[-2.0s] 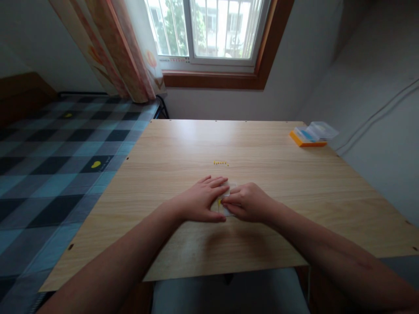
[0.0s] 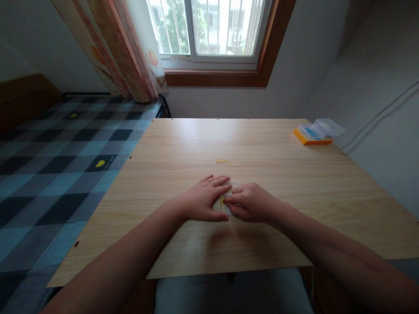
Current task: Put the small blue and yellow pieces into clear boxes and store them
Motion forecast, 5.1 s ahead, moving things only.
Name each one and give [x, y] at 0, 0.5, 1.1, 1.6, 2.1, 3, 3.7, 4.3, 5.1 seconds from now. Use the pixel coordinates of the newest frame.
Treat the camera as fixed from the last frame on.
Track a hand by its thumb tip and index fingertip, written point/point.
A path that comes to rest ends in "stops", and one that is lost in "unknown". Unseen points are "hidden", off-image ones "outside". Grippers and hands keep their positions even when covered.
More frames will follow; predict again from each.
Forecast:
left hand: [226, 221]/[234, 189] [226, 221]/[233, 189] [227, 222]/[234, 186] [227, 223]/[236, 182] [211, 173]/[214, 161] [210, 178]/[213, 165] [210, 179]/[212, 166] [211, 180]/[215, 173] [210, 191]/[214, 197]
right hand: [231, 205]/[233, 210] [231, 205]/[234, 211] [240, 182]/[234, 184] [249, 168]/[242, 169] [250, 162]/[244, 163] [232, 214]/[233, 214] [229, 217]/[229, 214] [229, 215]/[224, 213] [227, 211]/[224, 212]

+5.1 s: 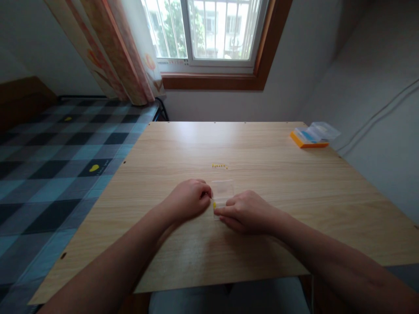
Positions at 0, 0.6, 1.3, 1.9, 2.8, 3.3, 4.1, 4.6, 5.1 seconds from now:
left hand: [206, 197]/[210, 203] [206, 199]/[210, 204] [205, 203]/[205, 210] [206, 206]/[205, 213] [205, 206]/[204, 212] [196, 186]/[196, 192] [208, 177]/[211, 166] [208, 178]/[209, 167] [210, 174]/[213, 162]
right hand: [223, 217]/[221, 218] [222, 215]/[223, 216] [224, 213]/[229, 216] [222, 209]/[226, 214] [222, 209]/[225, 213] [228, 203]/[228, 202] [226, 218]/[226, 215] stops

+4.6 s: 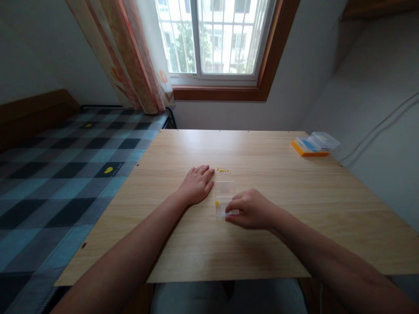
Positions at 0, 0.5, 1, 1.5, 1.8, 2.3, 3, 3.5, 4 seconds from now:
tiny yellow bead: hidden hidden hidden [202, 174] [220, 200] hidden hidden hidden hidden
left hand: [213, 182]/[214, 171] [215, 178]/[217, 167] [209, 174]/[210, 176] [200, 175]/[203, 176] [213, 200]/[220, 205] [215, 200]/[221, 207] [218, 209]/[223, 214] [213, 205]/[214, 209] [217, 205]/[207, 213]

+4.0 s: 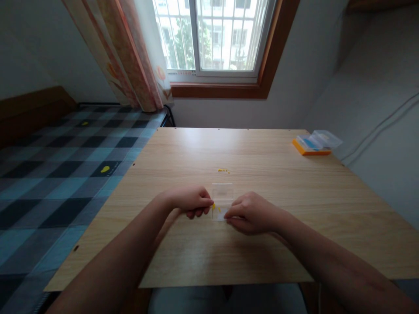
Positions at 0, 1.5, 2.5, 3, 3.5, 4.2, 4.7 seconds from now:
right hand: [232, 221]/[228, 224] [229, 214]/[226, 218] stops

